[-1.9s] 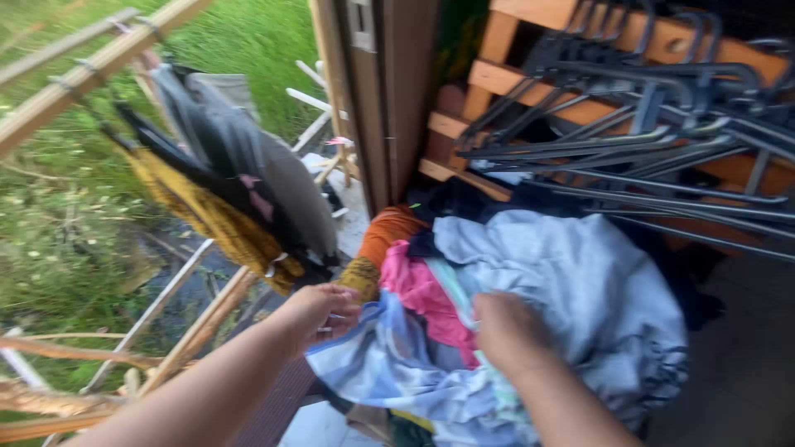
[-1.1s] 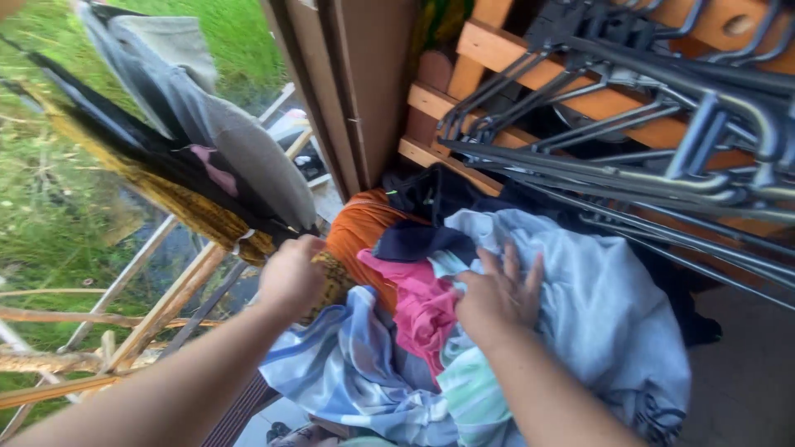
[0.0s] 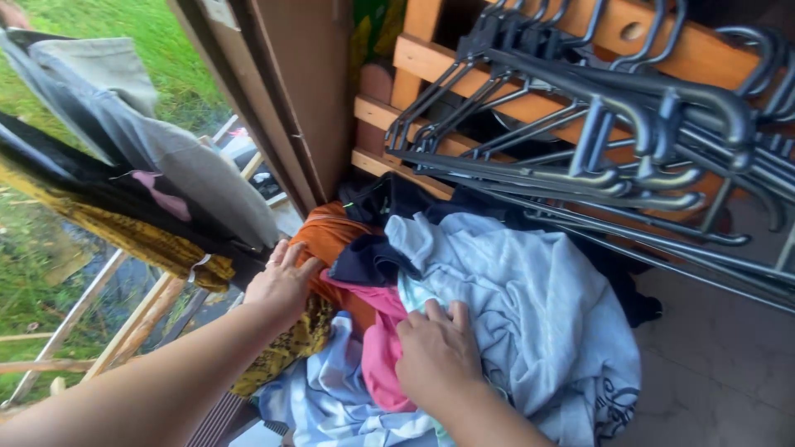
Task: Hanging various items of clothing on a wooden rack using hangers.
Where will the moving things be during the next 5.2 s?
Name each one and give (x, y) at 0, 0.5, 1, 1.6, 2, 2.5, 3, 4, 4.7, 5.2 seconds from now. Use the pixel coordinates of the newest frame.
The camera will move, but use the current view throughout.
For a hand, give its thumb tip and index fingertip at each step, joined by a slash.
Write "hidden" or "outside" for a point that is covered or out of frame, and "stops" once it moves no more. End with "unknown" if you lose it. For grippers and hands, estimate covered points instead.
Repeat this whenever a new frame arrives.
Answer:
orange pants with floral pockets: (330, 242) (292, 243) (305, 368) (330, 412) (312, 390) (375, 235) (217, 296) outside outside outside
pink garment: (385, 348) (370, 375) stops
left hand: (303, 291)/(327, 256) (329, 247)/(325, 251) (379, 356)/(377, 357) (354, 385)/(364, 359) (312, 274)/(314, 247) (378, 187)/(367, 182) (59, 97)/(135, 113) (281, 293)/(314, 285) outside outside
right hand: (407, 353)/(408, 342) (340, 348)/(331, 270) (376, 341)/(376, 312) (336, 335)/(318, 277) (404, 329)/(408, 305) (349, 312)/(388, 237) (428, 268)/(394, 266) (413, 335)/(455, 280) (420, 342)/(434, 272) (320, 329)/(339, 352)

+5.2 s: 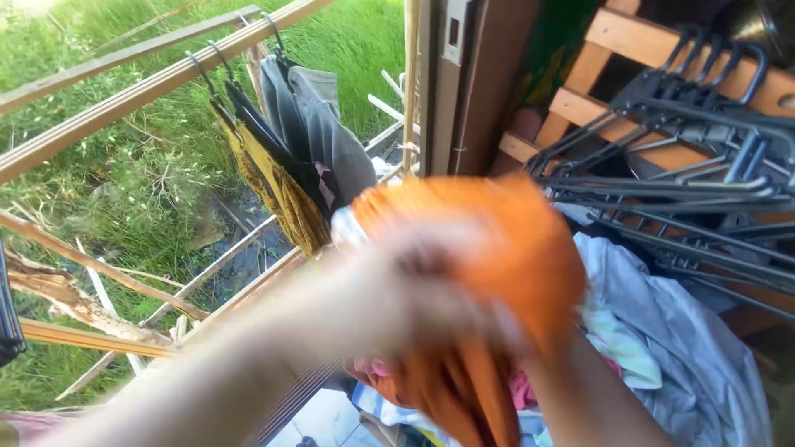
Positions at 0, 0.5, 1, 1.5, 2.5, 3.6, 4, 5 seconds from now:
orange pants with floral pockets: (491, 279) (339, 283) (44, 278) outside outside (9, 278) (118, 289) (198, 339)
left hand: (500, 330)/(522, 313) (249, 257)/(322, 267) outside outside outside outside outside (101, 356)/(96, 335)
right hand: (449, 286)/(451, 316) (335, 270)/(308, 284) (139, 218)/(101, 260) (33, 166)/(25, 161) (56, 81)/(34, 97) (220, 177)/(248, 167) (185, 171)/(172, 181) (165, 277)/(140, 227)

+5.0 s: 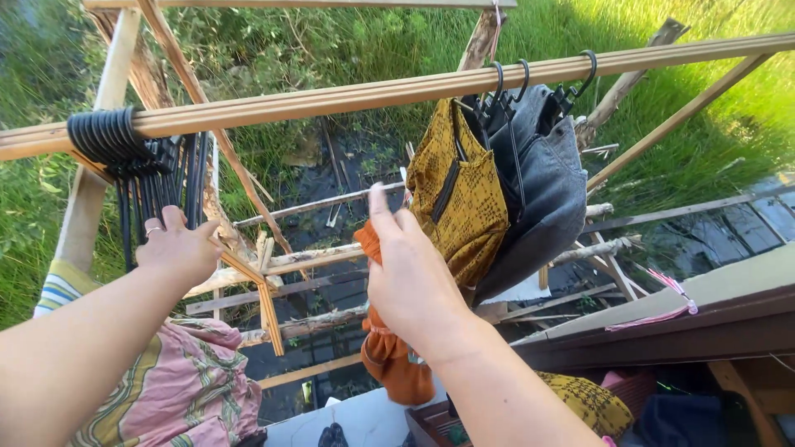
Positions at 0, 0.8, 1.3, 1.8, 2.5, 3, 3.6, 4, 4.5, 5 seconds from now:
orange pants with floral pockets: (391, 348) (363, 318) (376, 333) (390, 341) (371, 376) (383, 264) (385, 301) (463, 283) (403, 302) (412, 239)
black plastic hanger: hidden hidden (190, 198) (170, 182) (297, 177) (200, 165) (278, 192) (407, 161) (271, 178) (206, 126)
left hand: (218, 251)/(218, 224) (198, 235)/(190, 215) (165, 181)/(182, 167) (138, 182)/(149, 165) (335, 281)/(321, 265) (243, 260)/(228, 245) (198, 255)/(191, 189) (157, 254)/(192, 193) (131, 169)/(194, 190) (183, 172)/(212, 176)
right hand: (379, 257)/(377, 188) (382, 281)/(347, 269) (383, 281)/(354, 268) (386, 277)/(355, 266) (281, 285)/(236, 267) (558, 177)/(528, 186) (473, 176)/(459, 177) (516, 112)/(487, 140) (380, 193)/(375, 174) outside

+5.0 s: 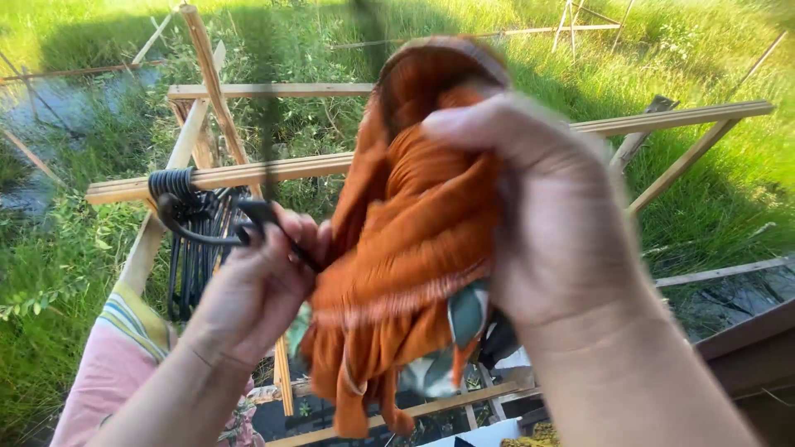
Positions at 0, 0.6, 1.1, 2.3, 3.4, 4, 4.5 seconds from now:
orange pants with floral pockets: (404, 242) (431, 250) (416, 299) (381, 323) (409, 252) (392, 283) (383, 303)
black plastic hanger: (273, 186) (372, 157) (300, 209) (320, 222) (408, 111) (361, 168) (347, 156)
left hand: (255, 217)/(273, 220) (288, 221)/(297, 221) (242, 235)/(244, 238) (272, 208)/(256, 196) (218, 182)/(216, 153) (272, 204)/(270, 186) (233, 198)/(232, 187)
right hand: (446, 119)/(438, 105) (518, 144)/(535, 152) (575, 216)/(562, 196) (458, 219)/(469, 205) (561, 136)/(580, 120) (512, 163)/(517, 144) (582, 189)/(576, 191)

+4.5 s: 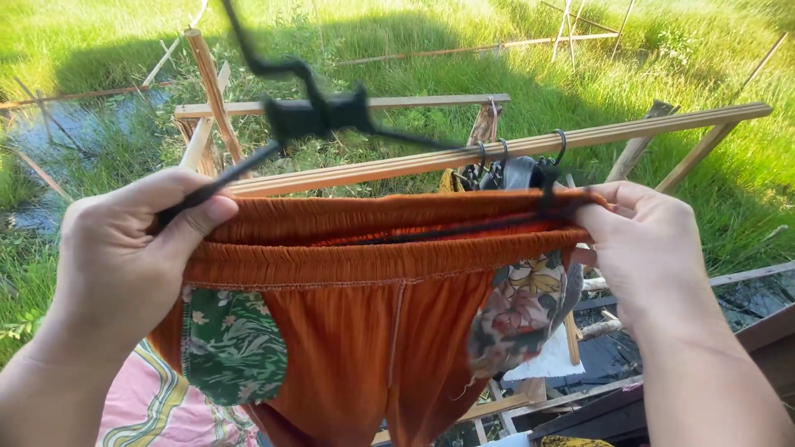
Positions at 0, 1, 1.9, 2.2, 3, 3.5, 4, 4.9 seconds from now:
orange pants with floral pockets: (379, 310) (371, 317) (411, 325) (404, 334) (393, 360) (361, 382) (350, 370) (366, 367)
black plastic hanger: (342, 168) (352, 187) (422, 203) (411, 212) (394, 240) (352, 267) (318, 283) (362, 237)
left hand: (231, 211)/(230, 200) (240, 223)/(240, 206) (289, 262)/(298, 240) (306, 269)/(326, 246) (284, 256)/(302, 242) (256, 241)/(288, 217) (215, 271)/(232, 256) (224, 248)/(238, 239)
right hand: (572, 195)/(567, 196) (584, 214)/(581, 202) (597, 210)/(610, 218) (611, 208)/(631, 197) (610, 277)/(593, 231) (456, 360)/(444, 361) (434, 369)/(410, 344) (486, 323)/(443, 358)

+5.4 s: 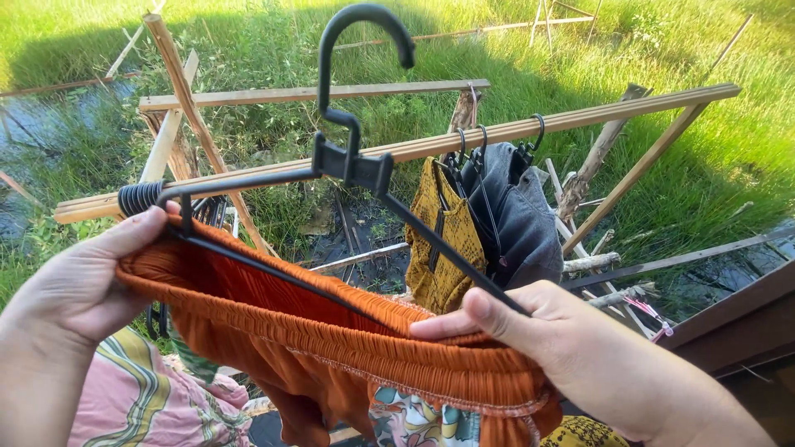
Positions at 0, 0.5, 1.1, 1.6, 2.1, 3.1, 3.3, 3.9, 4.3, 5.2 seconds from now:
orange pants with floral pockets: (335, 354) (341, 356) (322, 344) (366, 352) (346, 353) (340, 336) (350, 328) (358, 309) (359, 320) (393, 297)
black plastic hanger: (342, 217) (291, 232) (251, 245) (283, 257) (325, 216) (310, 202) (322, 205) (328, 205) (327, 207) (386, 212)
left hand: (149, 207)/(166, 207) (172, 246)/(152, 243) (178, 274)/(199, 263) (183, 289)/(201, 259) (148, 318)/(169, 312) (315, 202)/(331, 214) (325, 200)/(329, 209) (327, 203)/(330, 212) (327, 205)/(329, 215) (411, 242)/(411, 250)
right hand: (466, 290)/(428, 337) (415, 321)/(398, 365) (374, 362)/(370, 350) (452, 322)/(448, 341) (526, 202)/(497, 190) (320, 221)/(310, 227) (324, 216)/(319, 214) (328, 217)/(324, 215) (328, 217)/(324, 218) (399, 257)/(400, 255)

